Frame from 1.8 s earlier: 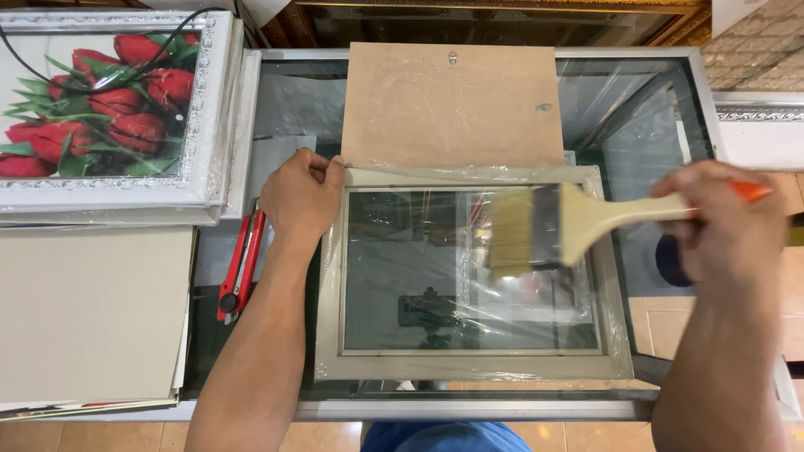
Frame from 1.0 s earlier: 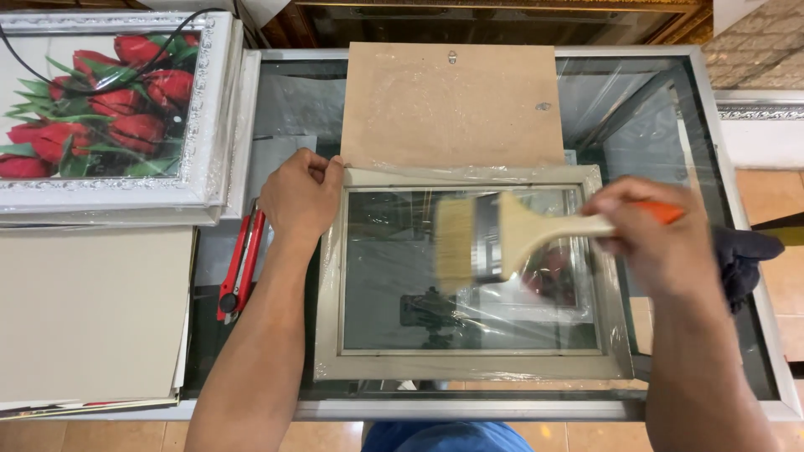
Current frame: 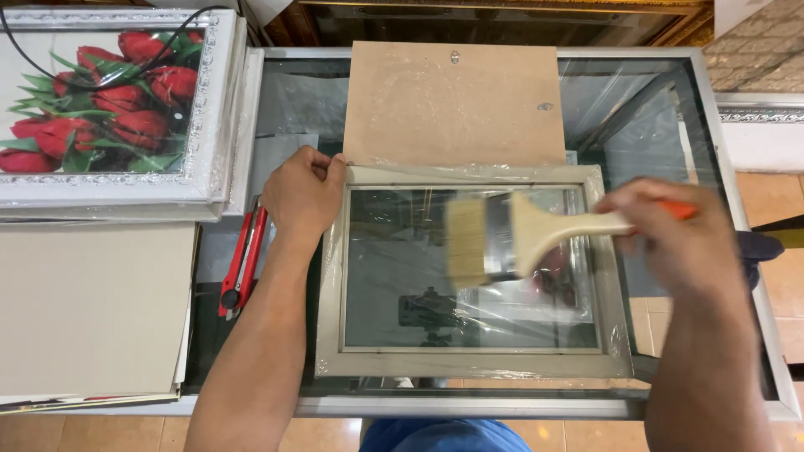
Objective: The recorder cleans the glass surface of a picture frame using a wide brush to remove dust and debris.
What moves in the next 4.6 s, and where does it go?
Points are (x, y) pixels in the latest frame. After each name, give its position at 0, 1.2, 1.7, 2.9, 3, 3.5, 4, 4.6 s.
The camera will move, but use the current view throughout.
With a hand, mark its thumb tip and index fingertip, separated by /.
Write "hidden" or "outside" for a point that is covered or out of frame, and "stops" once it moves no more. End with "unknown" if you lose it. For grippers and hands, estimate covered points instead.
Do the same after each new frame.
wide paintbrush with orange-tipped handle: (553, 229) (460, 240) (585, 218) (597, 223) (641, 219) (493, 242) (494, 247) (609, 235)
right hand: (623, 204)/(608, 207) (513, 239)/(503, 238) (663, 183)/(657, 197) (678, 186)/(663, 196) (736, 180)/(711, 194) (553, 230)/(534, 233) (551, 229)/(537, 235) (690, 195)/(675, 206)

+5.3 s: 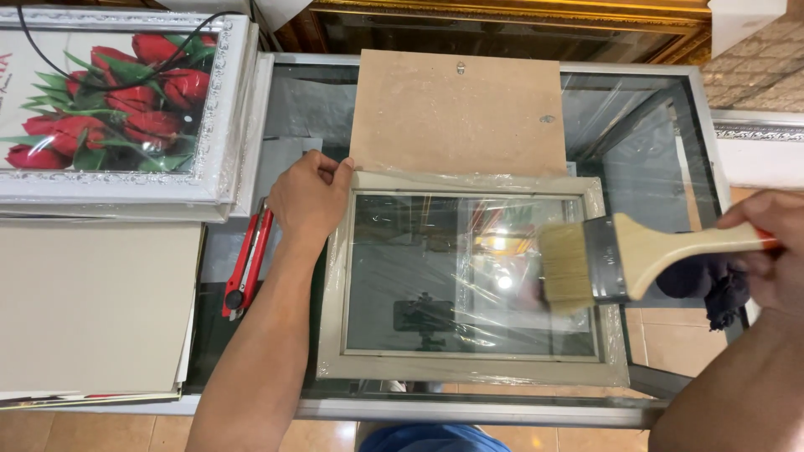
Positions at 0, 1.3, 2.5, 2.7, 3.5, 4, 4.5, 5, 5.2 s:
wide paintbrush with orange-tipped handle: (661, 249) (690, 228) (458, 257) (464, 255) (406, 195) (459, 181) (498, 170) (536, 152) (581, 291)
left hand: (347, 164)/(334, 181) (349, 166)/(337, 181) (364, 158)/(343, 138) (455, 271)/(444, 200) (428, 197)/(421, 191) (476, 190)/(460, 186) (513, 161)/(514, 145) (569, 149)/(559, 123) (599, 305)/(589, 279)
right hand: (758, 199)/(730, 220) (797, 201)/(787, 202) (505, 298)/(500, 252) (508, 293)/(506, 251) (581, 182)/(581, 170) (583, 174)/(574, 181) (594, 170)/(576, 178) (633, 162)/(581, 171) (653, 154)/(587, 165)

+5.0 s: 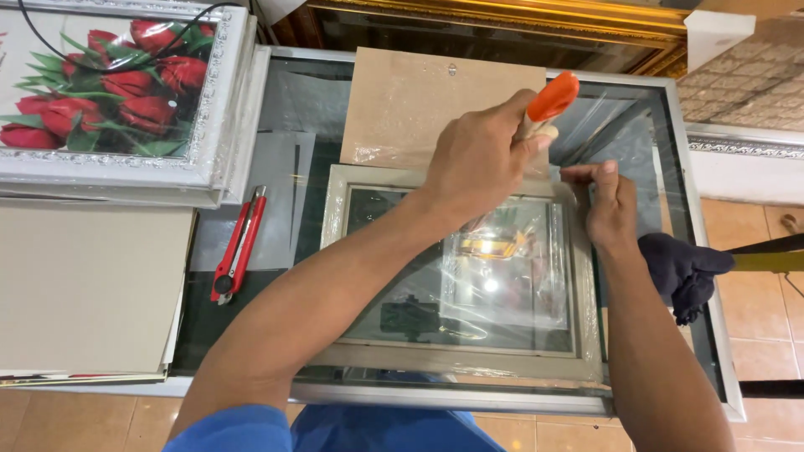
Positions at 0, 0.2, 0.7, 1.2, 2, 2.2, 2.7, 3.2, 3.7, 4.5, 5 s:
wide paintbrush with orange-tipped handle: (518, 148) (556, 281) (568, 232) (501, 205) (455, 261) (518, 299) (249, 328) (375, 248) (418, 262) (481, 261) (522, 235)
left hand: (547, 146)/(539, 122) (572, 293)/(564, 270) (586, 241)/(576, 219) (516, 193)/(517, 185) (469, 269)/(466, 258) (525, 306)/(529, 300) (266, 331)/(239, 317) (378, 277)/(385, 269) (425, 287)/(442, 277) (473, 266)/(495, 281) (538, 234)/(561, 244)
right hand: (611, 164)/(563, 172) (628, 156)/(569, 166) (643, 161)/(582, 166) (587, 164)/(570, 162) (574, 173)/(568, 169) (575, 174)/(568, 169) (573, 175)/(567, 171) (576, 174)/(570, 170) (575, 175)/(567, 171) (577, 174)/(569, 170) (582, 169)/(567, 169)

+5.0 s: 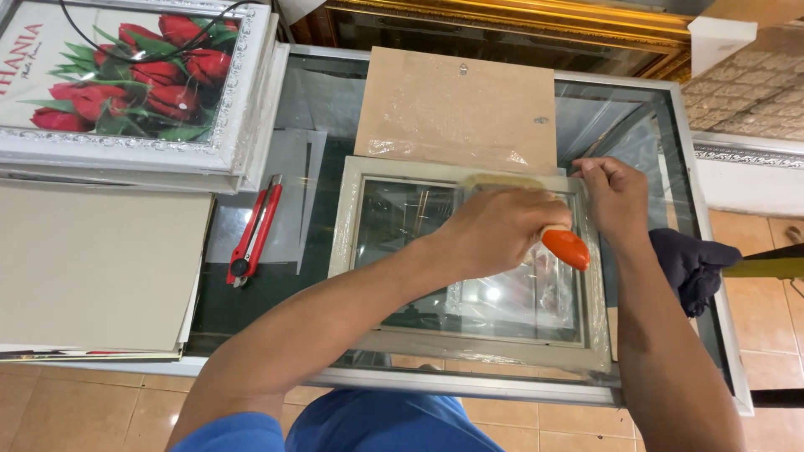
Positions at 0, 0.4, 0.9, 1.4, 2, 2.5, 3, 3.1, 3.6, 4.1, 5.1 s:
wide paintbrush with orange-tipped handle: (533, 221) (588, 292) (637, 397) (448, 195) (483, 252) (582, 183) (489, 210) (463, 223) (396, 244) (633, 261) (628, 248)
left hand: (548, 220)/(570, 229) (588, 298)/(585, 307) (636, 415)/(636, 401) (458, 193)/(457, 176) (499, 267)/(491, 235) (344, 148)/(336, 151) (349, 153)/(339, 163) (347, 152)/(337, 165) (344, 153)/(333, 168) (348, 154)/(338, 167) (352, 154)/(342, 172)
right hand: (589, 165)/(575, 165) (621, 154)/(580, 164) (644, 152)/(597, 147) (643, 150)/(592, 147) (539, 280)/(530, 212) (571, 200)/(584, 192) (473, 219)/(462, 190) (465, 237)/(449, 198) (390, 255)/(360, 225) (629, 263)/(622, 236) (615, 251)/(609, 227)

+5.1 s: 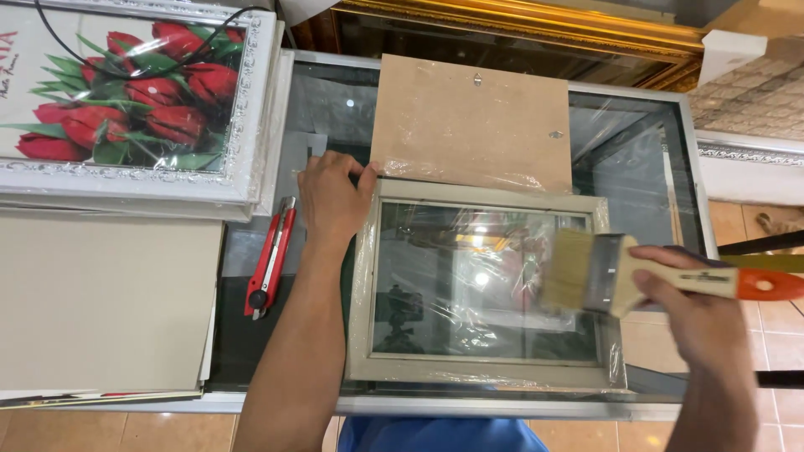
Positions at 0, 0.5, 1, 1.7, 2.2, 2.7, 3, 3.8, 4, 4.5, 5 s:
wide paintbrush with orange-tipped handle: (656, 277) (586, 307) (468, 311) (488, 254) (684, 246) (430, 273) (461, 213) (522, 165) (527, 256) (551, 279) (574, 322)
right hand: (643, 279)/(636, 255) (567, 311)/(557, 282) (452, 319)/(441, 292) (468, 261)/(464, 232) (669, 247)/(673, 217) (434, 290)/(411, 270) (445, 240)/(427, 216) (513, 199)/(501, 169) (533, 280)/(496, 253) (554, 311)/(516, 291) (583, 357)/(537, 336)

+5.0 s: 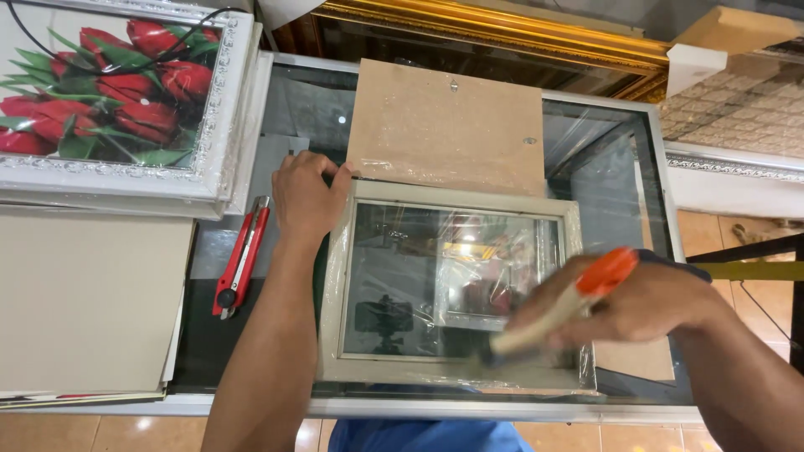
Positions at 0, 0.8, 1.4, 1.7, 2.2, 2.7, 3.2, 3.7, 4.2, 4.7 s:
wide paintbrush with orange-tipped handle: (550, 316) (624, 184) (578, 258) (529, 374) (468, 356) (419, 316) (426, 331) (430, 272) (407, 262) (474, 263)
left hand: (347, 168)/(333, 186) (345, 169)/(333, 185) (346, 167)/(333, 185) (344, 170)/(333, 185) (344, 166)/(333, 182) (348, 164)/(338, 180) (375, 159)/(356, 156) (446, 262)/(444, 246) (410, 275)/(418, 248) (483, 270)/(488, 253)
right hand: (559, 350)/(515, 331) (614, 198)/(603, 164) (565, 269)/(549, 245) (539, 397)/(505, 376) (487, 371)/(454, 356) (431, 328)/(394, 304) (433, 357)/(427, 331) (548, 250)/(544, 246) (569, 221)/(579, 186) (570, 222)/(570, 203)

